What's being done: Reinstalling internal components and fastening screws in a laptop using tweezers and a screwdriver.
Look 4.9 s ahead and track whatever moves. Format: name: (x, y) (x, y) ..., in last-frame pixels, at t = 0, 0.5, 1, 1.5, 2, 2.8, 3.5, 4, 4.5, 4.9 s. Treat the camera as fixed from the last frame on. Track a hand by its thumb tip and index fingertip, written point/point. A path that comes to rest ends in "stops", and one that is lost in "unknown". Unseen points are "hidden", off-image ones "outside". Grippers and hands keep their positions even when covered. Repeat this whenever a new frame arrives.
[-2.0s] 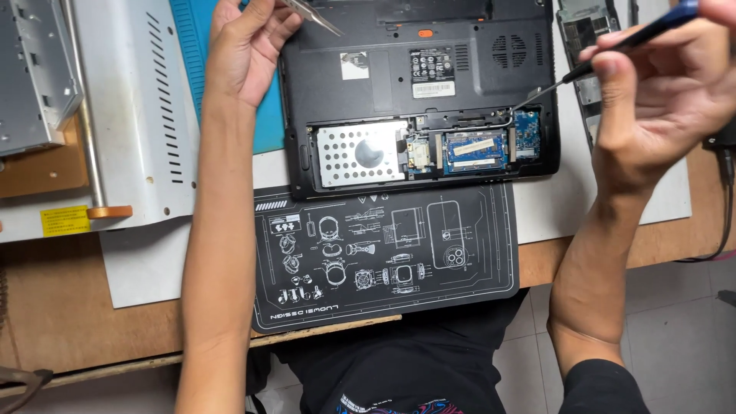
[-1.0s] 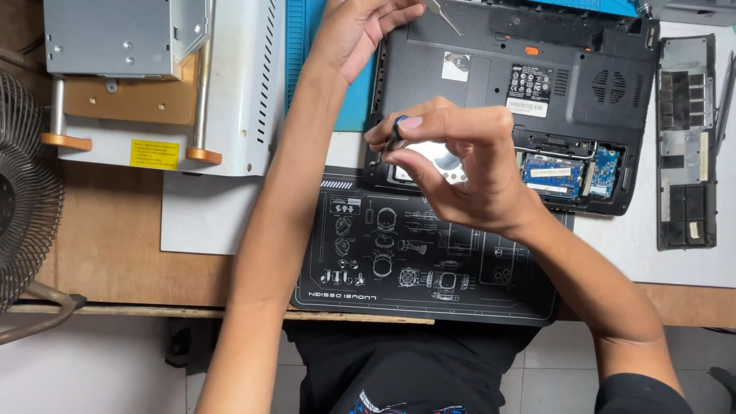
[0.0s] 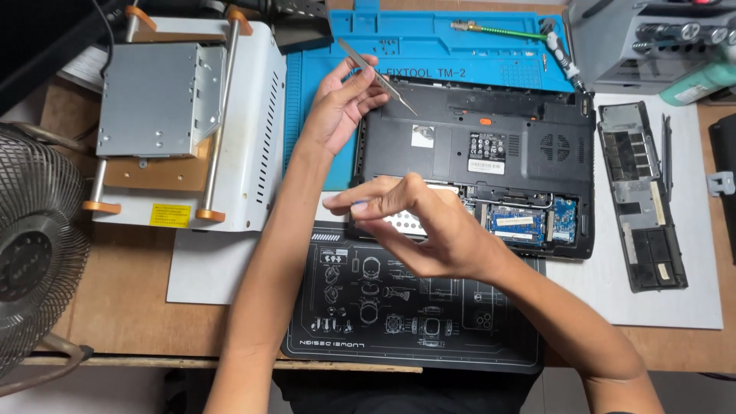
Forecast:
metal tweezers: (377, 77) (375, 75) (372, 74) (373, 74) (373, 76) (364, 90) (356, 102) stops
black screwdriver with blue cap: (357, 210) (350, 232) (355, 232) (350, 234) (343, 232) (342, 214) (375, 192) (517, 62) (497, 65) (492, 68)
left hand: (372, 72)/(377, 59) (370, 72)/(378, 61) (373, 76)/(377, 59) (374, 75)/(381, 61) (376, 78)/(382, 61) (369, 93)/(373, 83) (361, 106)/(365, 95) stops
right hand: (358, 238)/(368, 219) (351, 248)/(358, 239) (345, 255)/(357, 236) (347, 262)/(347, 243) (354, 251)/(350, 244) (355, 237)/(354, 219) (388, 198)/(387, 150) (539, 43)/(591, 24) (511, 56)/(557, 32) (503, 58)/(547, 34)

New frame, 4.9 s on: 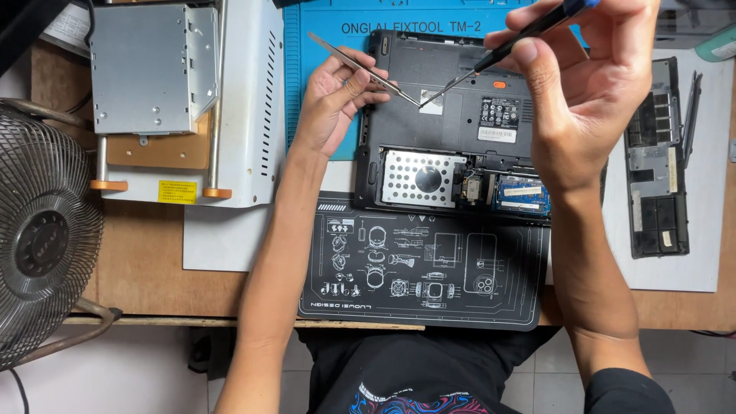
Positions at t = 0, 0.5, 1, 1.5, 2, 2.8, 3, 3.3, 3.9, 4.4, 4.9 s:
metal tweezers: (363, 69) (341, 52) (335, 21) (337, 19) (337, 18) (358, 2) (357, 3) (358, 5) (352, 6) (402, 35) (412, 53)
black screwdriver with blue cap: (511, 47) (518, 67) (541, 92) (544, 81) (548, 79) (561, 76) (562, 74) (560, 76) (568, 72) (587, 45) (526, 64)
left hand: (369, 73)/(370, 64) (351, 53)/(348, 44) (350, 19)/(348, 19) (353, 19)/(350, 18) (343, 18)/(343, 11) outside (369, 2)/(366, 2) (369, 4)/(366, 0) (364, 6)/outside (401, 29)/(400, 27) (421, 54)/(420, 61)
right hand: (524, 35)/(576, 13) (509, 61)/(547, 38) (534, 93)/(561, 68) (546, 80)/(578, 57) (552, 76)/(584, 53) (562, 73)/(596, 50) (563, 69)/(594, 48) (562, 72)/(593, 49) (573, 62)/(611, 45) (629, 19)/(671, 9) (531, 49)/(556, 31)

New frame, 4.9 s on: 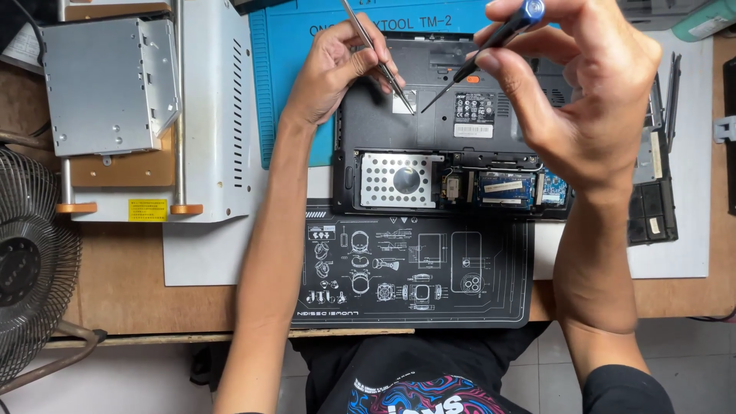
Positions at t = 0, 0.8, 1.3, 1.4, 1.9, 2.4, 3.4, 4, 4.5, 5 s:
metal tweezers: (374, 52) (371, 54) (369, 53) (368, 50) (357, 42) (351, 28) (351, 34) stops
black screwdriver with blue cap: (480, 56) (471, 62) (472, 61) (474, 57) (494, 51) (514, 24) (514, 31) (518, 30) stops
tiny black screw: (414, 113) (411, 115) (411, 113) (410, 106) (407, 92) (404, 62) (404, 74) (403, 71) (405, 73) (407, 76)
left hand: (382, 52)/(384, 59) (377, 55)/(380, 62) (374, 51)/(377, 56) (370, 47)/(374, 51) (350, 30)/(353, 34) (341, 19)/(343, 18) (339, 22)/(343, 22) (339, 21)/(343, 21) (340, 23)/(345, 22) (342, 25)/(351, 22)
right hand: (484, 41)/(505, 21) (473, 49)/(491, 25) (474, 46)/(492, 24) (477, 43)/(499, 23) (497, 31)/(553, 17) outside (546, 4)/outside (547, 8)/outside (548, 4)/outside (554, 0)/outside

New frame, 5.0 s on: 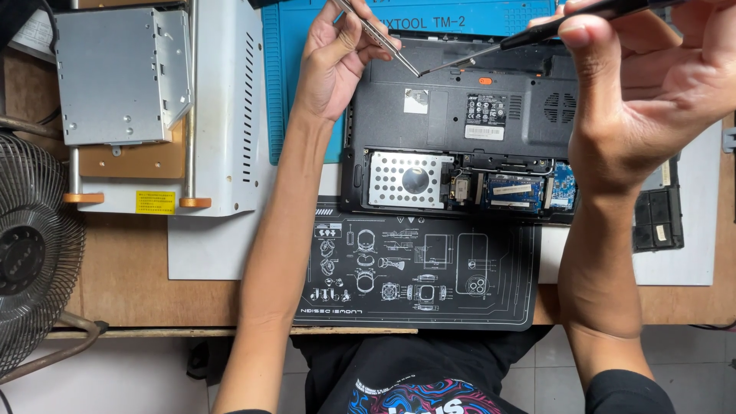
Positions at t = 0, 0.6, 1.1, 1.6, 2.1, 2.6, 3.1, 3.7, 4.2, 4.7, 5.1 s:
metal tweezers: (370, 30) (369, 31) (389, 35) (408, 52) (410, 52) (410, 55) (410, 57) hidden hidden (417, 64) (418, 63)
black screwdriver with blue cap: (545, 31) (530, 44) (541, 36) (563, 88) (587, 142) (618, 146) (666, 156) (537, 205) (510, 202) (511, 217) (514, 216)
tiny black screw: (421, 75) (420, 76) (433, 79) (471, 115) (519, 161) (545, 165) (573, 173) (471, 217) (462, 214) hidden hidden
left hand: (359, 20)/(367, 18) (362, 20)/(366, 21) (374, 23)/(385, 17) (384, 31)/(393, 17) (387, 30)/(395, 22) stops
right hand: (580, 2)/outside (547, 23)/(607, 8) (565, 12)/outside unknown

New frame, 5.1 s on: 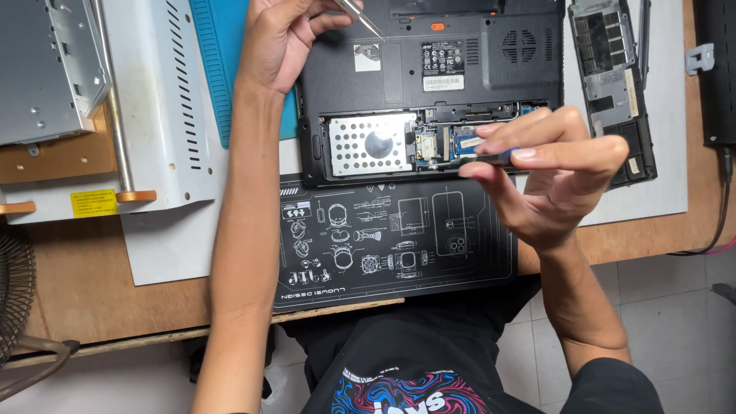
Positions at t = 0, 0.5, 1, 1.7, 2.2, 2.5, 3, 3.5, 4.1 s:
metal tweezers: (360, 15) (357, 13) (360, 15) (357, 13) (358, 15) (352, 8) (348, 6) stops
black screwdriver with blue cap: (473, 160) (471, 157) (471, 150) (460, 160) (450, 170) (475, 148) (676, 80) (677, 78) (639, 86)
right hand: (470, 171)/(518, 149) (472, 160)/(514, 146) (488, 153)/(518, 137) (455, 174)/(479, 157) (434, 186)/(468, 173) (492, 144)/(539, 137) (699, 72)/outside (661, 60)/outside (642, 71)/(723, 77)

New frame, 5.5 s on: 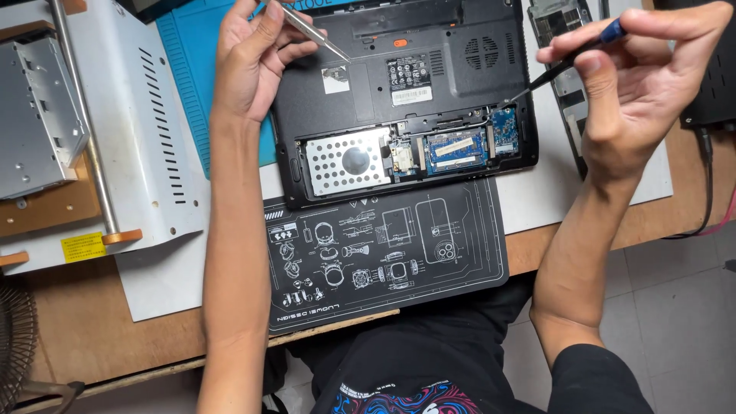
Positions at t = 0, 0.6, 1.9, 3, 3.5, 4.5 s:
metal tweezers: (305, 28) (313, 28) (400, 57) (398, 58) (290, 8) (208, 21)
black screwdriver with blue cap: (562, 67) (563, 75) (616, 67) (590, 63) (599, 61) (571, 68)
left hand: (279, 10)/(289, 0) (315, 29)/(308, 10) (420, 70)/(417, 57) (419, 72)/(413, 62) (313, 14)/outside (229, 10)/(224, 16)
right hand: (589, 43)/(636, 33) (597, 52)/(644, 46) (653, 55)/(714, 31) (652, 44)/(717, 24) (654, 51)/(684, 48) (617, 55)/(649, 52)

